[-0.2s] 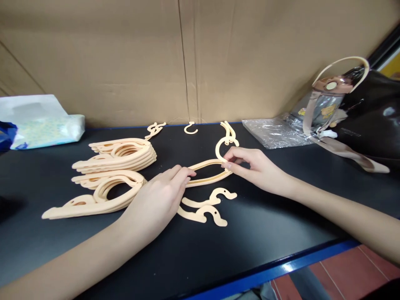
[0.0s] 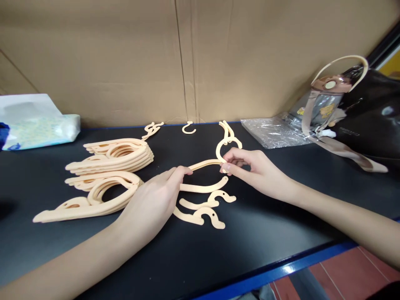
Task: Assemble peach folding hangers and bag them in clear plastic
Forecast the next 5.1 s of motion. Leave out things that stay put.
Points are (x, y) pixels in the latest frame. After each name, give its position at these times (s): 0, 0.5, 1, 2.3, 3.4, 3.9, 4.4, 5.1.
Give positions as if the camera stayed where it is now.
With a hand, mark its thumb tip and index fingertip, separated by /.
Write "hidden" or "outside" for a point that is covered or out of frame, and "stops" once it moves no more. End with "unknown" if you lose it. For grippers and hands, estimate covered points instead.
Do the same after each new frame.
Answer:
peach hanger hook: (223, 148) (211, 159) (202, 171) (220, 169) (219, 165) (217, 166) (216, 168) (219, 161)
peach curved hanger arm: (201, 189) (204, 197) (212, 208) (182, 196) (182, 187) (183, 193) (182, 193) (186, 199)
left hand: (176, 181)/(188, 176) (188, 182)/(187, 179) (219, 215)/(203, 213) (200, 198)/(210, 180) (200, 196)/(208, 187) (205, 202)/(214, 193) (205, 203)/(213, 198) (203, 199)/(213, 183)
right hand: (222, 166)/(224, 172) (217, 173)/(222, 181) (210, 189)/(214, 195) (223, 163)/(218, 182) (217, 174)/(217, 176) (216, 174)/(219, 174) (213, 182)/(218, 177) (216, 169)/(218, 170)

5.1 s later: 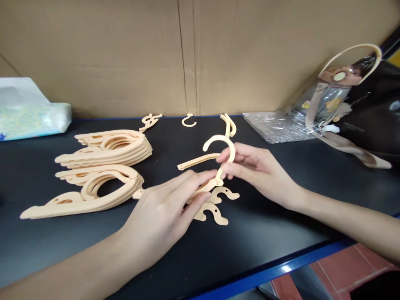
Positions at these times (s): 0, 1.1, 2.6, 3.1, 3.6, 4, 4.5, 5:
peach hanger hook: (225, 153) (184, 148) (211, 166) (208, 165) (198, 162) (195, 158) (215, 131) (215, 138)
peach curved hanger arm: (188, 194) (167, 217) (175, 232) (172, 231) (171, 223) (173, 218) (195, 177) (201, 167)
peach curved hanger arm: (201, 159) (266, 158) (242, 174) (241, 176) (236, 185) (232, 188) (238, 154) (240, 149)
left hand: (205, 194)/(216, 178) (197, 169)/(196, 178) (213, 195)/(220, 190) (213, 191)/(216, 191) (212, 190)/(205, 195) (208, 184)/(202, 189) (207, 183)/(205, 171) (189, 177)/(196, 170)
right hand: (220, 163)/(222, 164) (242, 136)/(240, 135) (223, 190)/(227, 195) (224, 193)/(225, 197) (221, 200)/(218, 197) (218, 193)/(219, 194) (224, 161)/(238, 162) (226, 154)/(235, 155)

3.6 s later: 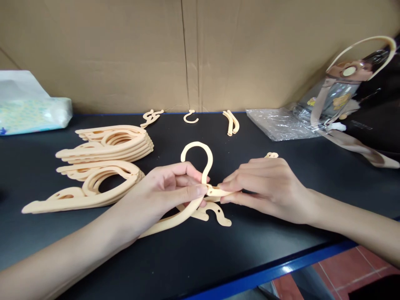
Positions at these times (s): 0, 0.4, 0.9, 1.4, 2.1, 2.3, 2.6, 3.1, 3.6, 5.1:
peach hanger hook: (202, 158) (198, 154) (219, 127) (218, 134) (222, 135) stops
peach curved hanger arm: (173, 220) (175, 214) (197, 173) (203, 164) (213, 167) (214, 166) (214, 166) (214, 166) (214, 166) (211, 169)
peach curved hanger arm: (241, 182) (237, 186) (242, 151) (244, 146) (254, 147) stops
peach notched hanger end piece: (212, 199) (212, 199) (212, 199) (212, 199) (214, 198) (217, 199) (218, 200) (217, 199) (211, 184) (187, 196)
left hand: (215, 187)/(208, 193) (212, 181)/(205, 186) (210, 180)/(208, 168) (191, 174)/(198, 167) (197, 182)/(209, 175) (210, 201)/(212, 190) (211, 204)/(211, 203) (211, 208)/(216, 196) (200, 193)/(214, 186) (189, 183)/(182, 193)
right hand: (225, 197)/(221, 194) (221, 191)/(222, 192) (228, 157)/(242, 159) (229, 151)/(238, 152) (235, 187)/(239, 192) (233, 181)/(238, 186) (237, 175)/(244, 188) (234, 187)/(234, 189) (236, 173)/(236, 182) (223, 167)/(217, 163)

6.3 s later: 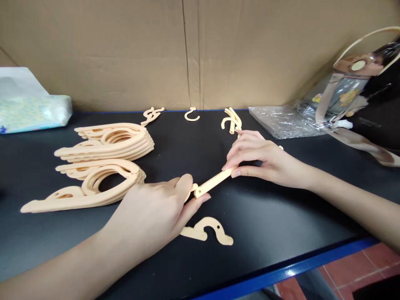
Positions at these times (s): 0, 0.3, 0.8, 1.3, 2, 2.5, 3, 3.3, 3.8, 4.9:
peach hanger hook: (229, 123) (228, 127) (232, 123) (244, 123) (238, 127) (232, 143) (230, 143) (227, 145) (228, 145) (206, 156)
peach curved hanger arm: (216, 180) (214, 180) (218, 177) (218, 171) (213, 182) (212, 183) (210, 185) (212, 184) (212, 177) (194, 146)
peach curved hanger arm: (261, 147) (259, 148) (261, 146) hidden hidden hidden hidden (246, 169) (245, 167) (219, 180)
peach notched hanger end piece: (188, 194) (175, 193) (148, 191) (165, 161) (203, 164) (210, 175) (202, 180) (201, 182) hidden (200, 142)
left hand: (206, 190)/(182, 200) (201, 190)/(178, 202) (193, 192)/(191, 187) (176, 183)/(200, 172) (201, 188)/(204, 175) (201, 189)/(208, 176) (197, 190)/(206, 176) (192, 190)/(203, 182) (193, 185)/(199, 176) (207, 191)/(199, 172)
right hand: (231, 176)/(227, 175) (231, 177)/(227, 175) (235, 174)/(230, 174) (234, 171)/(230, 170) (228, 181)/(225, 180) (225, 187)/(225, 181) (226, 186)/(228, 179) (227, 181)/(229, 165) (227, 175)/(230, 163) (224, 191)/(214, 177)

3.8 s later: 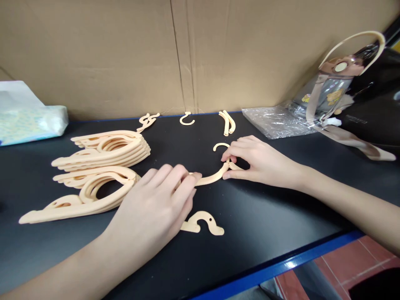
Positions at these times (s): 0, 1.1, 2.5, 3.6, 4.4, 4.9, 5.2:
peach hanger hook: (222, 148) (200, 160) (180, 168) (180, 168) (178, 165) (176, 160) (176, 161)
peach curved hanger arm: (208, 179) (188, 150) (170, 154) (170, 154) (167, 153) (161, 147) (156, 151)
peach curved hanger arm: (239, 168) (214, 182) (187, 194) (187, 194) (188, 188) stops
peach notched hanger end piece: hidden (194, 146) (184, 152) (184, 151) (181, 148) (172, 140) (166, 141)
peach notched hanger end piece: (194, 223) (194, 223) (230, 202) (230, 171) (230, 182) (228, 185) (228, 188)
left hand: (189, 188)/(195, 179) (202, 193)/(195, 175) (200, 199)/(206, 196) (204, 198)/(210, 197) (204, 191)/(207, 192) (202, 189)/(205, 194) (202, 191)/(203, 198)
right hand: (222, 177)/(225, 165) (220, 192)/(209, 179) (234, 187)/(233, 197) (224, 176)/(222, 179) (222, 187)/(237, 194) (221, 190)/(232, 199) (221, 195)/(228, 200)

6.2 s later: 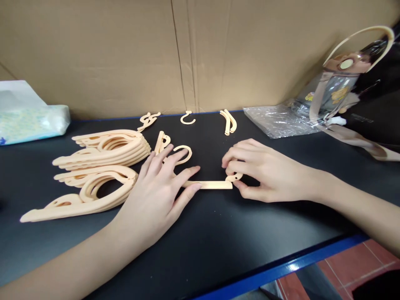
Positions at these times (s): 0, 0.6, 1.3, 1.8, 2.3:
peach hanger hook: (184, 155) (182, 152) (215, 170) (224, 181) (221, 188)
peach curved hanger arm: (159, 148) (166, 149) (186, 163) (212, 203) (222, 218)
peach curved hanger arm: (203, 185) (209, 182) (223, 182) (238, 182) (226, 179)
peach notched hanger end piece: (166, 142) (171, 144) (190, 151) (203, 179) (205, 205)
peach notched hanger end piece: (236, 174) (224, 166) (224, 167) (225, 168) (206, 186)
left hand: (198, 184)/(198, 170) (199, 184)/(187, 158) (198, 188)/(202, 166) (196, 188)/(208, 170) (218, 220)/(215, 173)
right hand: (235, 181)/(236, 187) (224, 196)/(217, 174) (241, 170)/(216, 175) (232, 163)/(224, 163) (225, 188)/(213, 179)

